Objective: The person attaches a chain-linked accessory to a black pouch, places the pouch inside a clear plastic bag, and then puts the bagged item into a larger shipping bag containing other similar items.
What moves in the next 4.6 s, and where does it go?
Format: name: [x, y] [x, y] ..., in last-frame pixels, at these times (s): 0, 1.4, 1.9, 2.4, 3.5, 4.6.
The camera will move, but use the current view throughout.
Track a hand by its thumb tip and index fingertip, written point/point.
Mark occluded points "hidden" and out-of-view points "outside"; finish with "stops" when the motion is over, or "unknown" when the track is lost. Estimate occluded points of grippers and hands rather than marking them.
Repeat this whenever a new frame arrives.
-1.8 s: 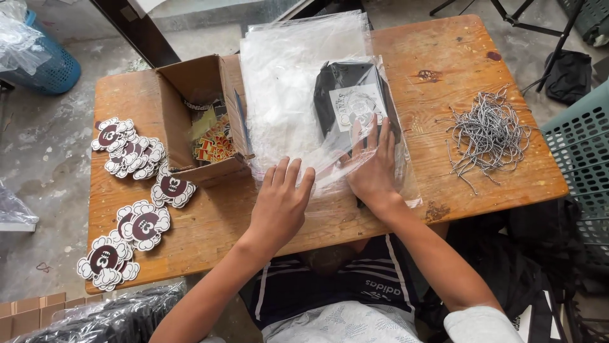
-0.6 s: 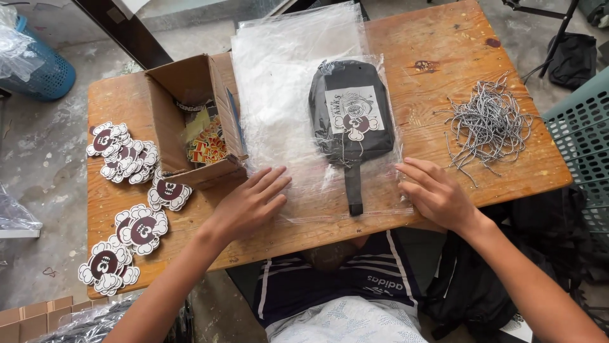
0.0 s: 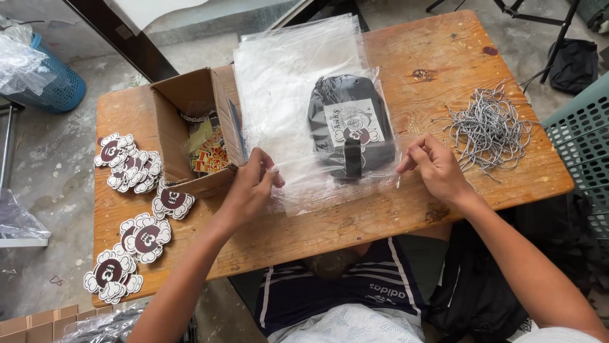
black pouch with skull tag already attached: [350, 126] [357, 123] [356, 118] [313, 212] outside hidden
clear plastic bag: [338, 135] [352, 129] [356, 126] [303, 222] outside hidden
left hand: [275, 172]/[275, 170] [337, 181]/[359, 157] [343, 155]/[358, 118] [220, 282]/[190, 246] outside [420, 296]/[411, 287]
right hand: [410, 146]/[406, 155] [406, 135]/[408, 136] [363, 145]/[363, 128] [385, 197]/[378, 167] [190, 312]/[189, 302] [465, 266]/[464, 263]

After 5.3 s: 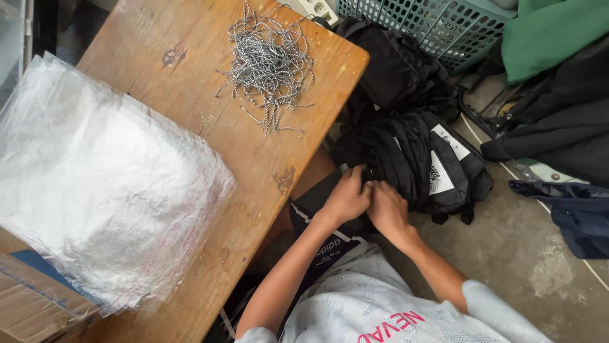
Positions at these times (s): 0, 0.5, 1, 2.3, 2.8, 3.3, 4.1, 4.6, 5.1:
black pouch with white Shanks label: [369, 157] [368, 146] [204, 247] [116, 208] stops
short silver ball chain: hidden hidden hidden hidden [218, 84] outside hidden hidden outside
left hand: [369, 182]/[363, 166] [322, 216]/[306, 169] [85, 324]/[88, 301] [109, 277]/[83, 258] [142, 281]/[135, 264] outside outside outside outside
right hand: [369, 198]/[372, 191] [420, 170]/[438, 145] [142, 243]/[99, 218] [153, 146]/[174, 142] [201, 98]/[205, 90] outside outside outside outside

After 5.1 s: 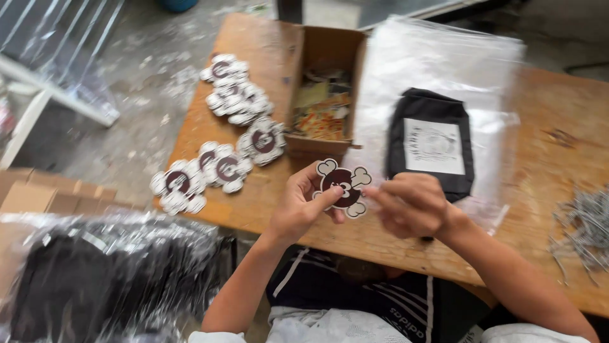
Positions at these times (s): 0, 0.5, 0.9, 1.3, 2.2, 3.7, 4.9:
black pouch with white Shanks label: [430, 145] [430, 145] [430, 145] [430, 145] [430, 145] [430, 145] [442, 140]
skull-and-crossbones tag: [342, 189] [460, 132] [438, 147] [428, 162] [428, 163] [445, 165] [465, 169]
short silver ball chain: [367, 191] [485, 132] [459, 150] [454, 153] [453, 153] [482, 158] [446, 184]
left hand: [343, 188]/[344, 183] [462, 132]/[454, 143] [436, 154]/[437, 157] [438, 160]/[442, 159] [438, 161]/[440, 161] [428, 165]/[437, 165] [441, 184]/[436, 193]
right hand: [380, 207]/[368, 192] [506, 124]/[507, 119] [466, 154]/[467, 157] [466, 154]/[465, 156] [468, 152]/[470, 158] [503, 140]/[494, 138] [448, 193]/[455, 193]

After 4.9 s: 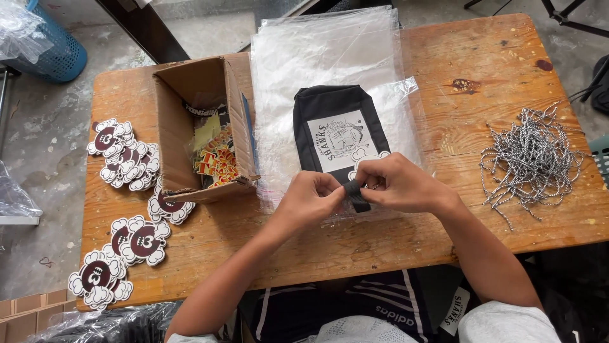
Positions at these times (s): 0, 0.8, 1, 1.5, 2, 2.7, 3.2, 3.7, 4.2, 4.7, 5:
skull-and-crossbones tag: [367, 164] [360, 176] [362, 176] [360, 177] [360, 177] [364, 182] [359, 178] [360, 172] stops
short silver ball chain: [354, 186] [351, 182] [350, 172] [347, 169] [342, 170] [345, 183] [346, 174] [347, 177] [346, 176] [343, 173] [341, 182]
left hand: [348, 189]/[347, 199] [345, 174]/[344, 174] [346, 177]/[346, 168] [343, 173]/[343, 170] [341, 169]/[340, 169] [344, 177]/[342, 174] [344, 177]/[347, 176] [336, 170]/[340, 176] [347, 174]/[350, 169] [341, 175]/[344, 172] [341, 176]/[342, 178]
right hand: [361, 193]/[366, 193] [366, 182]/[355, 172] [359, 164]/[355, 159] [354, 159]/[349, 156] [348, 169]/[341, 165] [349, 192]/[350, 192] [350, 174]/[347, 179] [352, 176]/[356, 177] [348, 174]/[345, 177] [346, 172]/[342, 168] [351, 175]/[342, 181]

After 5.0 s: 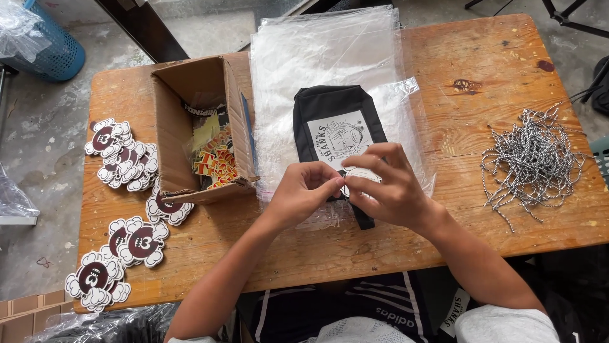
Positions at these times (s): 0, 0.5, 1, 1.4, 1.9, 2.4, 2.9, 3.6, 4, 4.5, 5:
black pouch with white Shanks label: [341, 139] [341, 139] [341, 139] [341, 139] [341, 139] [341, 139] [341, 139] [342, 145] [341, 142] [374, 158] [427, 202]
skull-and-crossbones tag: [361, 174] [359, 177] [363, 179] [358, 175] [353, 171] [351, 170] [351, 165] [341, 166] [338, 160] [369, 179] [429, 210]
short silver ball chain: [343, 186] [342, 178] [344, 177] [346, 180] [347, 181] [354, 200] [347, 197] [348, 193] [348, 188] [382, 215] [448, 241]
clear plastic bag: [335, 109] [335, 109] [335, 109] [335, 109] [335, 109] [335, 109] [335, 109] [335, 109] [335, 109] [335, 109] [333, 124]
left hand: [343, 180]/[344, 182] [342, 181]/[344, 180] [344, 173]/[346, 175] [339, 175]/[342, 178] [343, 183]/[342, 183] [332, 182]/[332, 180] [338, 182]/[342, 169] [322, 165]/[304, 156] [319, 166]/[285, 136] [358, 173]/[349, 164] [330, 201]/[331, 183]
right hand: [353, 179]/[344, 185] [349, 175]/[343, 177] [346, 177]/[344, 176] [353, 174]/[352, 173] [358, 172]/[359, 180] [362, 185]/[353, 175] [356, 191]/[364, 143] [368, 154]/[372, 132] [382, 150]/[388, 121] [428, 193]/[422, 161] [455, 228]/[457, 219]

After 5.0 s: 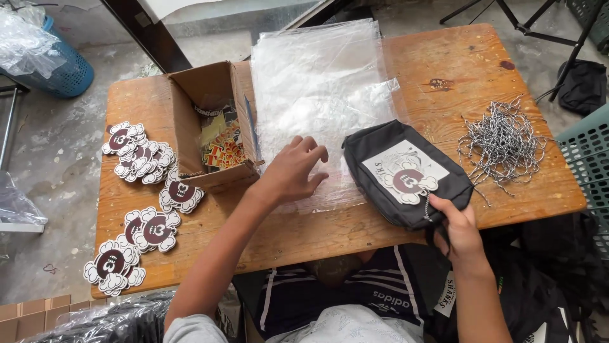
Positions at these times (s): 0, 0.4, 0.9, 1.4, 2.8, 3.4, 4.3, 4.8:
black pouch with white Shanks label: [407, 174] [425, 176] [411, 233] [401, 178] [355, 99] [357, 101] [346, 106] [322, 102]
skull-and-crossbones tag: [409, 181] [428, 183] [426, 236] [403, 179] [353, 91] [352, 95] [344, 110] [320, 111]
short silver ball chain: [427, 207] [451, 210] [471, 260] [427, 206] hidden hidden hidden hidden
clear plastic bag: [324, 116] [326, 116] [337, 113] [336, 113] [335, 112] [333, 108] [322, 117] [300, 111]
left hand: [324, 177]/[324, 162] [334, 198]/[330, 181] [337, 162]/[333, 166] [340, 165]/[340, 165] [331, 180]/[320, 147] [288, 171]/[286, 160] [345, 173]/[334, 138] [263, 193]/[235, 169]
right hand: [431, 192]/[434, 187] [450, 199]/[458, 193] [461, 243]/[456, 225] [429, 192]/[435, 177] [371, 137]/[367, 138] [355, 149]/[386, 122] [357, 164]/[361, 123] [206, 118]/[206, 115]

